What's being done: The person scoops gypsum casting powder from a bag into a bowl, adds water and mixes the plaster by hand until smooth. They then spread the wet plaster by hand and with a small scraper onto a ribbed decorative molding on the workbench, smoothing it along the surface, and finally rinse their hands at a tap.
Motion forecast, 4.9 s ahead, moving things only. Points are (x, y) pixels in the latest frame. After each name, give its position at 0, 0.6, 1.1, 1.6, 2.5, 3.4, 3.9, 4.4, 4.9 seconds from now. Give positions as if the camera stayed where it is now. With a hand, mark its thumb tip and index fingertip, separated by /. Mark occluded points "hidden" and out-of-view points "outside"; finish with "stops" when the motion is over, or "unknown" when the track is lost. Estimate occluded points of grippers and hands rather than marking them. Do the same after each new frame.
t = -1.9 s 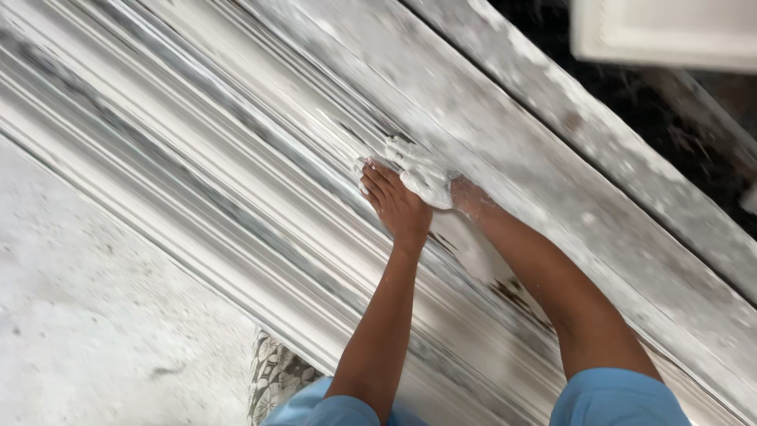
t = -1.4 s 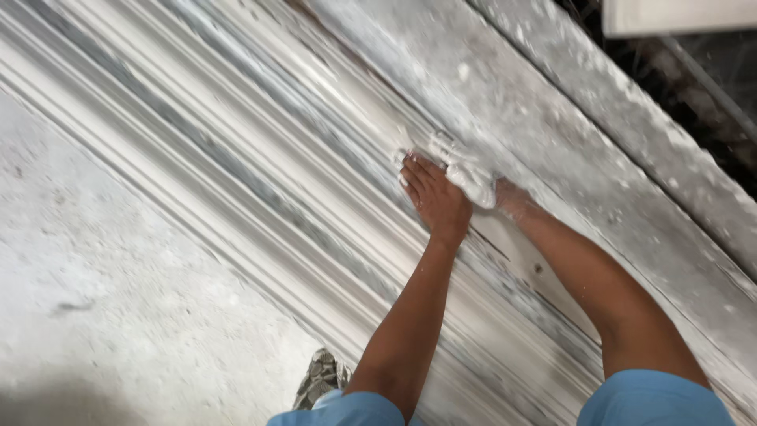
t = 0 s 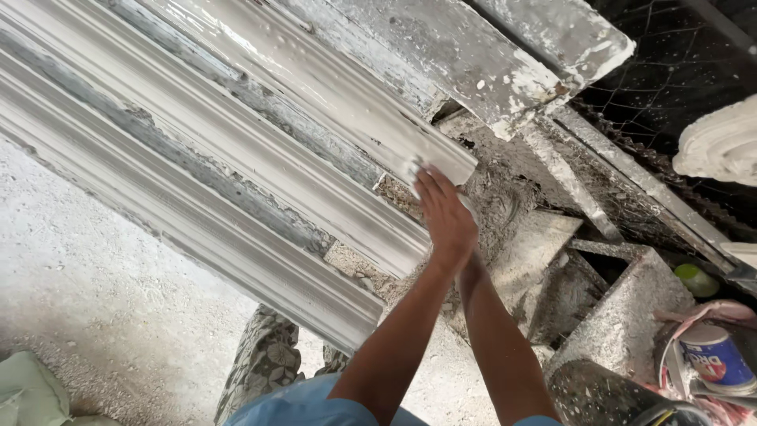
left hand: (465, 201)/(431, 166) (433, 196)/(434, 180) outside/(229, 1) outside outside outside outside outside outside
right hand: (468, 201)/(460, 192) (495, 142)/(493, 161) outside/(313, 3) outside outside outside outside outside outside

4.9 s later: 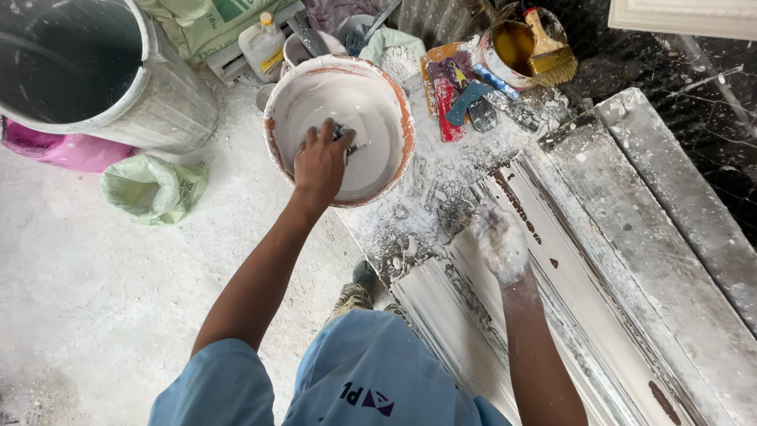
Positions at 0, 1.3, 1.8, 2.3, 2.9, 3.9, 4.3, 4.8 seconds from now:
plastic scoop with black handle: (341, 140) (513, 149) (508, 169) (503, 166) (527, 200) outside outside outside
left hand: (341, 154)/(354, 134) (475, 139)/(485, 129) (485, 159)/(487, 153) (485, 153)/(488, 147) (504, 150)/(521, 170) outside outside outside
right hand: (499, 209)/(491, 205) (592, 304)/(582, 292) (606, 355)/(599, 343) (601, 340)/(592, 327) (606, 372)/(597, 357) outside outside outside

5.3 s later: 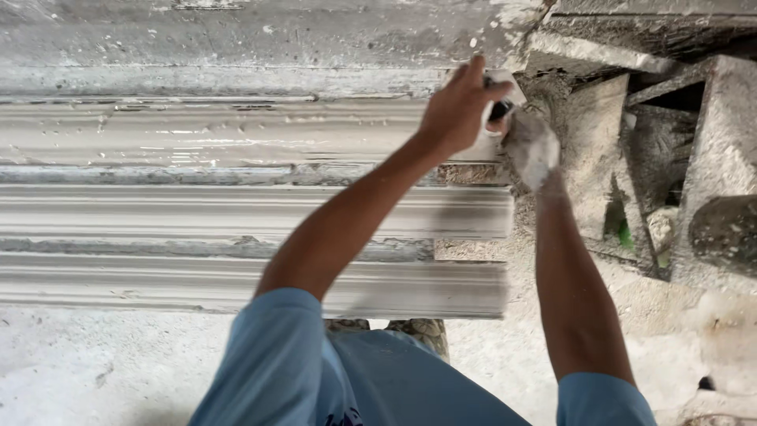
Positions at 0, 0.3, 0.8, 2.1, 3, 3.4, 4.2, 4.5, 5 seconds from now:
plastic scoop with black handle: (500, 101) (430, 120) (398, 106) outside outside outside outside outside hidden
left hand: (493, 104)/(513, 88) (441, 121)/(436, 110) (410, 109)/(393, 91) outside outside outside outside outside outside
right hand: (514, 128)/(509, 127) (505, 125)/(487, 129) (553, 104)/(533, 100) outside outside outside outside outside outside

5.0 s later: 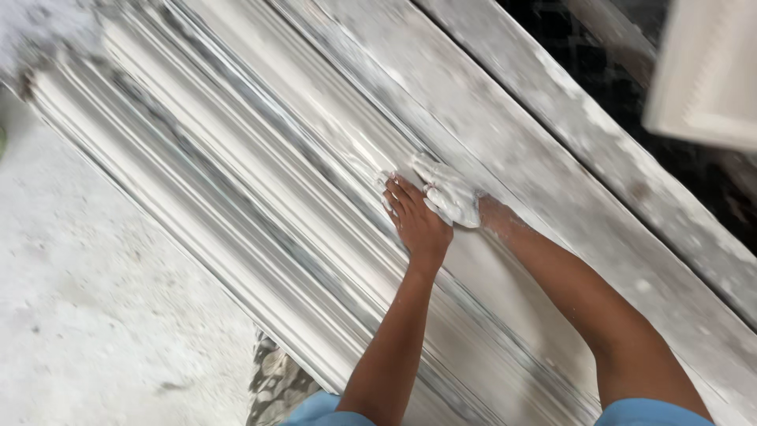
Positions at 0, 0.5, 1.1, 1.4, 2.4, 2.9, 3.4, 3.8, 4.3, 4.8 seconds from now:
long plaster-coated cornice mold: (444, 213) (444, 213) (444, 213) (444, 213) (444, 213) (444, 213) (444, 213) (444, 213) (444, 213) outside
left hand: (440, 205)/(399, 181) (581, 342)/(546, 310) outside outside outside outside outside outside outside outside
right hand: (429, 194)/(418, 162) (589, 334)/(574, 304) outside outside outside outside outside outside outside outside

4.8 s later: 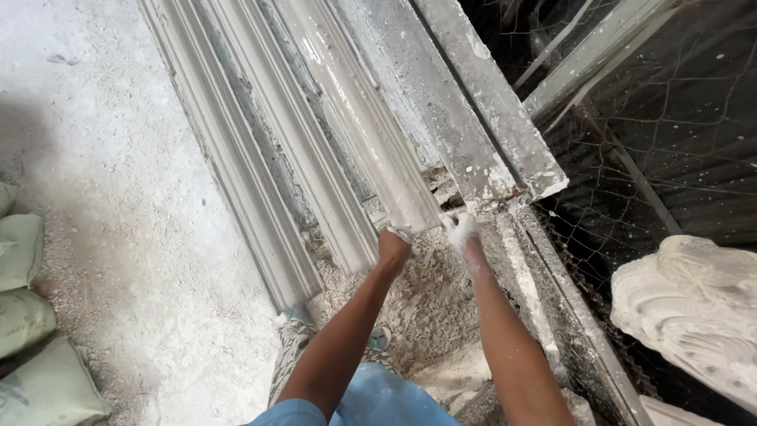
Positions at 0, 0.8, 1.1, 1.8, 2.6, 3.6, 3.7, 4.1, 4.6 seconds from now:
long plaster-coated cornice mold: (355, 112) (352, 106) (349, 103) (353, 99) (347, 85) hidden hidden hidden hidden
left hand: (412, 231)/(413, 231) (403, 228)/(400, 234) (405, 231)/(401, 236) (404, 229)/(399, 228) (425, 282)/(419, 264) outside outside outside outside
right hand: (440, 212)/(438, 217) (434, 213)/(434, 215) (434, 208)/(434, 212) (430, 205)/(433, 208) (459, 300)/(451, 301) outside outside outside outside

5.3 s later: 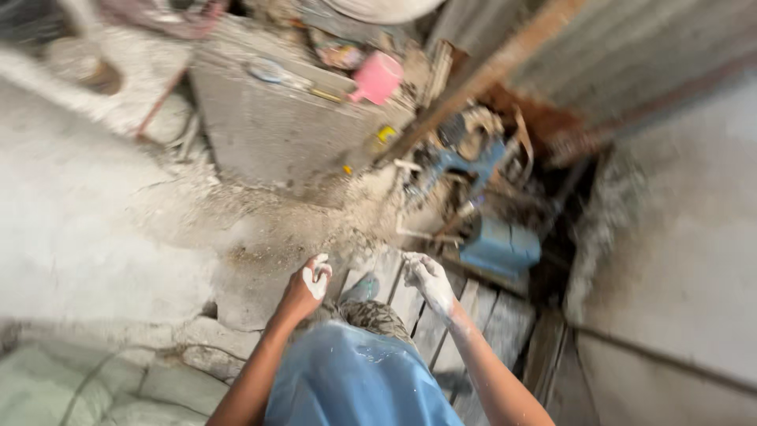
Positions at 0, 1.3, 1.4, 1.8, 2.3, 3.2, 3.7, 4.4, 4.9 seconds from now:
left hand: (324, 271)/(324, 256) (351, 286)/(336, 281) (353, 276)/(340, 268) (335, 249)/(328, 244) (363, 235)/(358, 233) (373, 193)/(377, 192) (375, 188)/(371, 180) (379, 191)/(376, 191) (376, 178)/(375, 184)
right hand: (415, 260)/(406, 256) (392, 234)/(388, 239) (395, 232)/(390, 236) (390, 235)/(391, 236) (358, 199)/(364, 201) (374, 191)/(370, 192) (370, 198)/(368, 196) (364, 187)/(359, 190) (372, 205)/(372, 197)

